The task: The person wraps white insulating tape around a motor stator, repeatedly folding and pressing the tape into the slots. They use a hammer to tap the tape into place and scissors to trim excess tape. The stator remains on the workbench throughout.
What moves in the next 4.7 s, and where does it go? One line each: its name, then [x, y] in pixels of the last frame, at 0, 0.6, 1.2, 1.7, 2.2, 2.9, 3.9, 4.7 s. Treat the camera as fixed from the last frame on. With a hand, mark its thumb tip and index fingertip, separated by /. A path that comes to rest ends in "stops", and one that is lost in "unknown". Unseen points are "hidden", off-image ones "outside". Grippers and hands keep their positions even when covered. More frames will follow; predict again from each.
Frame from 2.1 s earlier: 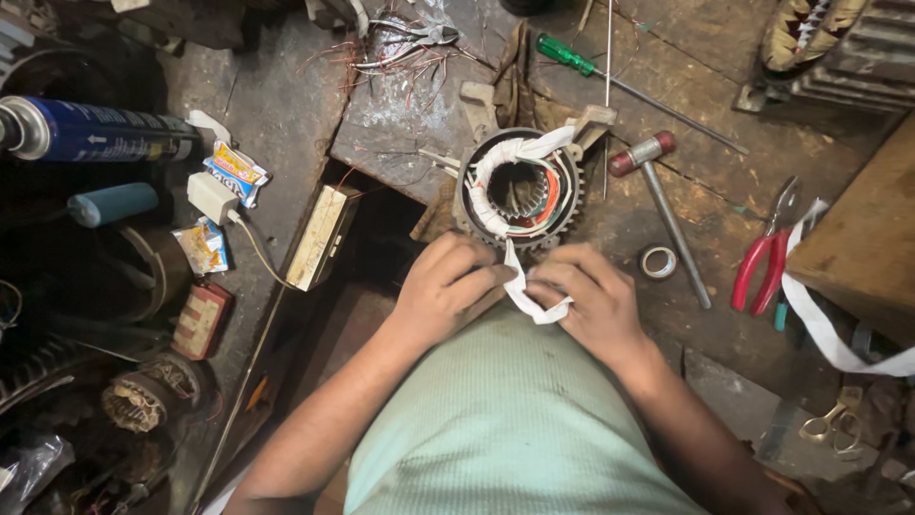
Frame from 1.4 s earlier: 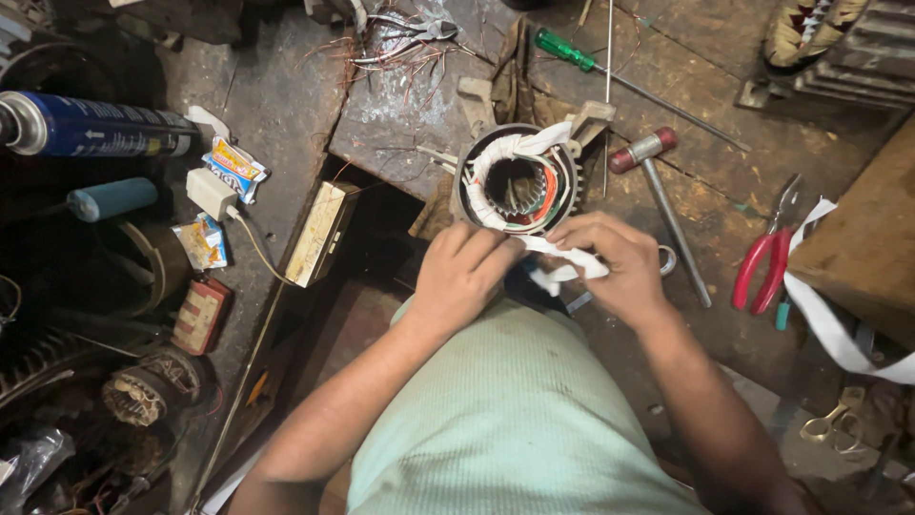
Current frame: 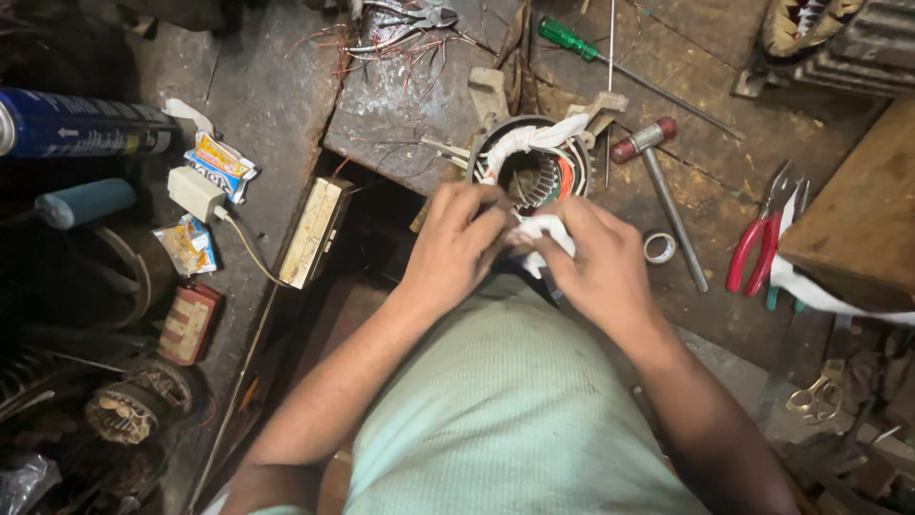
white cloth tape strip: [540, 230] [552, 264] [524, 245] [549, 205] [588, 288] [673, 339] [547, 260] [534, 277]
motor stator with copper windings: [530, 177] [531, 177] [531, 177] [544, 175] [541, 177] [541, 179] [541, 190] [539, 211]
left hand: [507, 241]/[504, 220] [512, 267]/[526, 243] [492, 249]/[500, 220] [531, 227]/[513, 201] [515, 229]/[529, 215] [514, 238]/[536, 225] [523, 253]/[543, 228] [524, 284]/[520, 278]
right hand: [538, 238]/[545, 221] [561, 267]/[564, 259] [532, 252]/[532, 231] [536, 212]/[566, 211] [645, 366]/[646, 355] [908, 452]/outside [582, 236]/[588, 210] [624, 267]/[612, 241]

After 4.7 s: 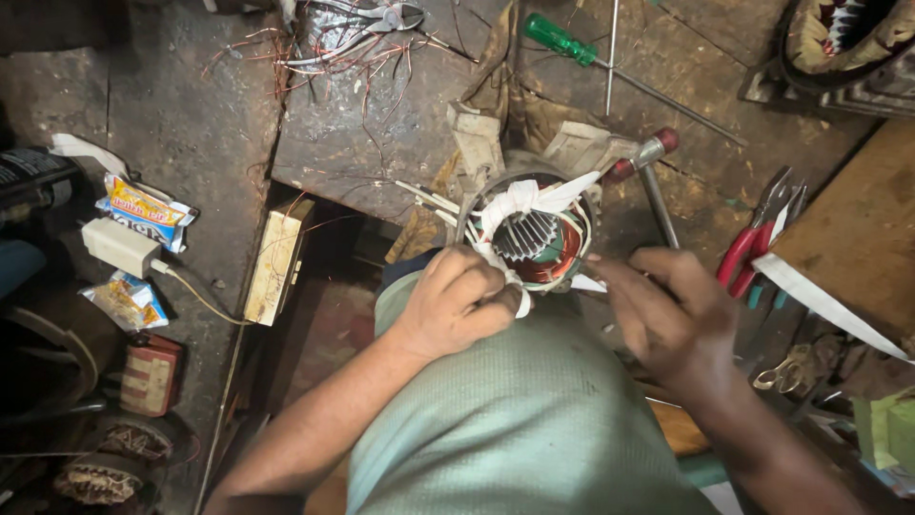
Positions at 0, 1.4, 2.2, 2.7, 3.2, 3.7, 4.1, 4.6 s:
white cloth tape strip: [523, 298] [517, 249] [603, 198] [567, 204] [603, 299] [559, 294] [523, 276] [539, 317]
motor stator with copper windings: [526, 229] [526, 195] [525, 209] [522, 207] [522, 204] [523, 211] [520, 197] [523, 227]
left hand: [512, 303]/[509, 303] [496, 240]/[512, 229] [528, 219]/[514, 202] [531, 218]/[514, 194] [530, 207]/[528, 164] [514, 232]/[519, 197] [492, 219]/[509, 189] [478, 258]/[497, 222]
right hand: [615, 280]/[604, 260] [524, 212]/[518, 201] [643, 242]/[656, 222] [537, 318]/[539, 320] [692, 337]/[692, 309] [547, 293]/[541, 294] [539, 278]/[529, 279] [538, 371]/[546, 355]

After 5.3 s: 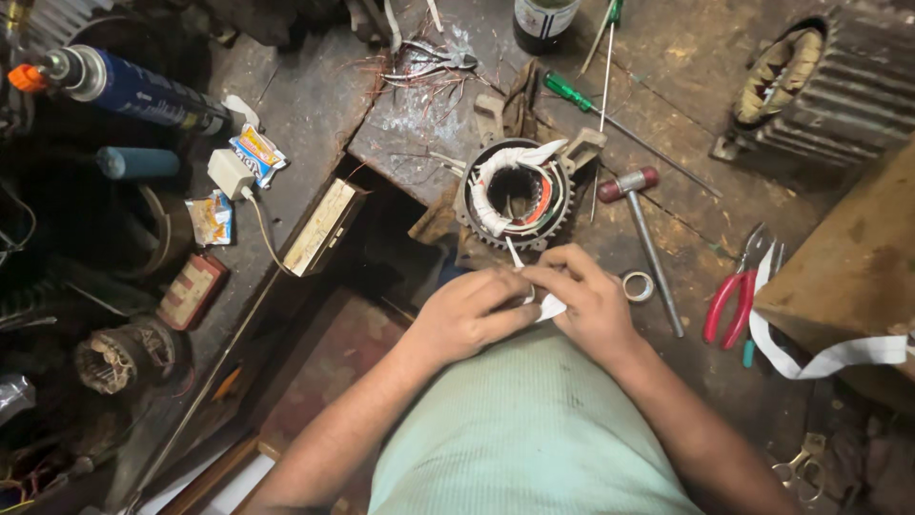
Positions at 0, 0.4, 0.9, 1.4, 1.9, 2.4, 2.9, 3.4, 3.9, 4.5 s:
white cloth tape strip: [543, 303] [542, 297] [528, 318] [529, 317] [539, 300] [539, 315] [564, 286] [539, 259] [566, 248] [680, 287]
left hand: [519, 324]/[538, 308] [511, 282]/[507, 258] [500, 302]/[516, 275] [494, 312]/[505, 292] [513, 290]/[503, 273] [506, 319]/[523, 295] [514, 283]/[529, 260] [494, 266]/[501, 238] [523, 250]/[530, 228] [514, 243]/[520, 220]
right hand: [538, 290]/[531, 266] [529, 285]/[534, 271] [522, 302]/[532, 285] [523, 301]/[521, 282] [523, 300]/[537, 292] [533, 302]/[527, 278] [552, 286]/[566, 272] [556, 251]/[546, 237] [564, 258]/[582, 239] [838, 353]/[848, 332]

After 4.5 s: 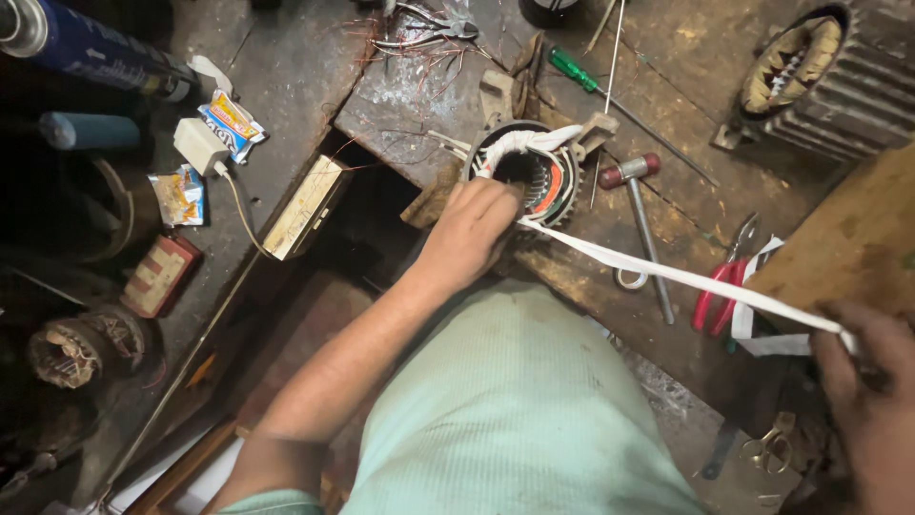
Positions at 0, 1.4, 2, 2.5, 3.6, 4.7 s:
white cloth tape strip: [672, 275] [561, 265] [563, 287] [552, 273] [531, 138] [583, 315]
motor stator with copper windings: [522, 175] [527, 192] [531, 207] [526, 190] [525, 168] [529, 176]
left hand: [509, 228]/[517, 204] [523, 272]/[535, 252] [531, 303]/[527, 295] [520, 260]/[536, 235] [536, 188]/[514, 168] [532, 217]/[534, 167]
right hand: [813, 339]/[823, 319] [597, 263]/[599, 244] [599, 283]/[581, 251] [528, 230]/[527, 228] [497, 236]/[514, 216] [590, 352]/[566, 359]

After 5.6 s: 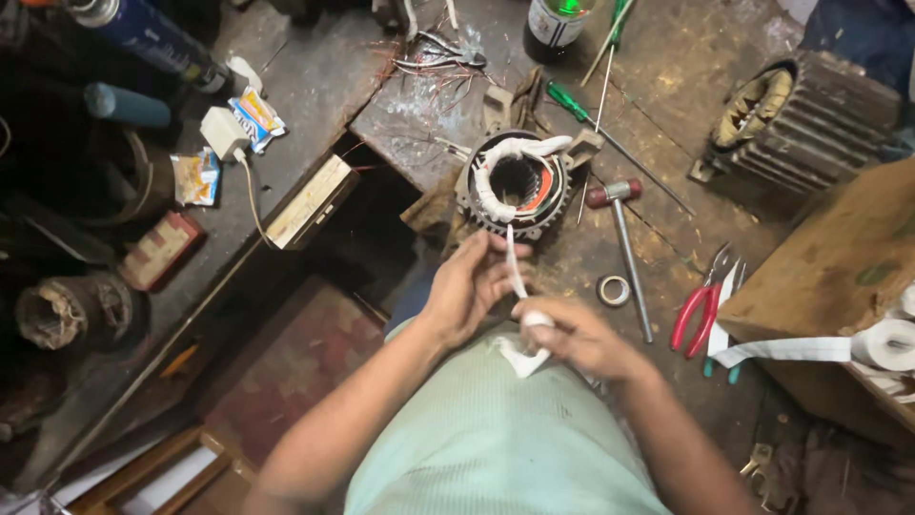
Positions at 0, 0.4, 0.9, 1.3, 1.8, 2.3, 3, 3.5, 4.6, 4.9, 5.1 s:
white cloth tape strip: [523, 303] [527, 287] [524, 271] [527, 278] [524, 280] [520, 290] [513, 316] [508, 321] [515, 275] [524, 258] [540, 262]
motor stator with copper windings: [515, 182] [515, 182] [515, 182] [515, 182] [515, 182] [515, 182] [525, 205] [534, 228] [513, 178] stops
red-tipped hammer with metal handle: [623, 239] [633, 225] [606, 278] [691, 341] [652, 233] [623, 286] [577, 265] [671, 234] [632, 226] stops
left hand: [479, 234]/[499, 247] [485, 207]/[497, 250] [503, 241]/[518, 269] [506, 248]/[519, 274] [505, 254]/[515, 278] [499, 262]/[510, 291] [496, 293]/[504, 316] [492, 296]/[483, 290] [528, 219]/[517, 176] [523, 212]/[499, 202] [515, 227]/[512, 197]
right hand: [529, 325]/[510, 313] [622, 218]/[628, 180] [616, 296]/[584, 261] [658, 328]/[644, 295] [671, 265]/[664, 241] [662, 302]/[624, 281] [622, 278]/[610, 252] [657, 252]/[656, 226] [512, 241]/[495, 265] [536, 207]/[514, 236] [555, 211]/[530, 231]

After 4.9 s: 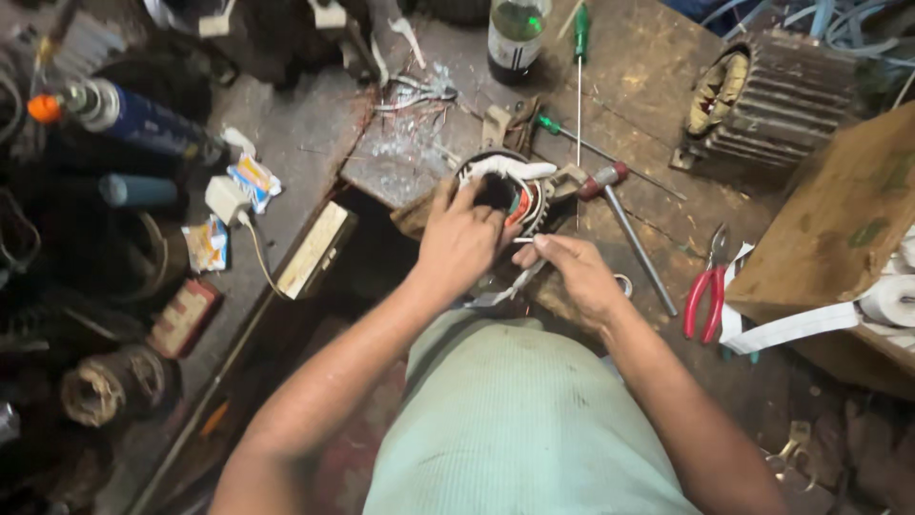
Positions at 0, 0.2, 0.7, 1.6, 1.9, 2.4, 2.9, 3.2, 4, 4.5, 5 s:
white cloth tape strip: [525, 270] [541, 271] [505, 323] [501, 315] [502, 310] [535, 287] [518, 242] [529, 283] [544, 278] [530, 295] [492, 294]
motor stator with copper windings: [499, 195] [502, 200] [499, 220] [499, 220] [499, 220] [499, 220] [501, 215] [500, 225] [478, 207] [483, 213] [489, 235]
left hand: [518, 226]/[493, 220] [512, 241]/[505, 213] [480, 317]/[493, 289] [473, 303]/[487, 283] [483, 302]/[484, 284] [482, 288]/[499, 269] [486, 247]/[483, 204] [490, 276]/[494, 255] [457, 246]/[477, 226] [465, 249]/[486, 232] [480, 280]/[491, 262]
right hand: [528, 220]/[511, 250] [548, 220]/[527, 243] [504, 352]/[503, 340] [505, 307]/[498, 281] [507, 303]/[504, 284] [542, 296]/[531, 276] [517, 251]/[525, 236] [531, 298]/[539, 276] [608, 318]/[636, 310] [643, 280]/[646, 256] [512, 273]/[515, 252]

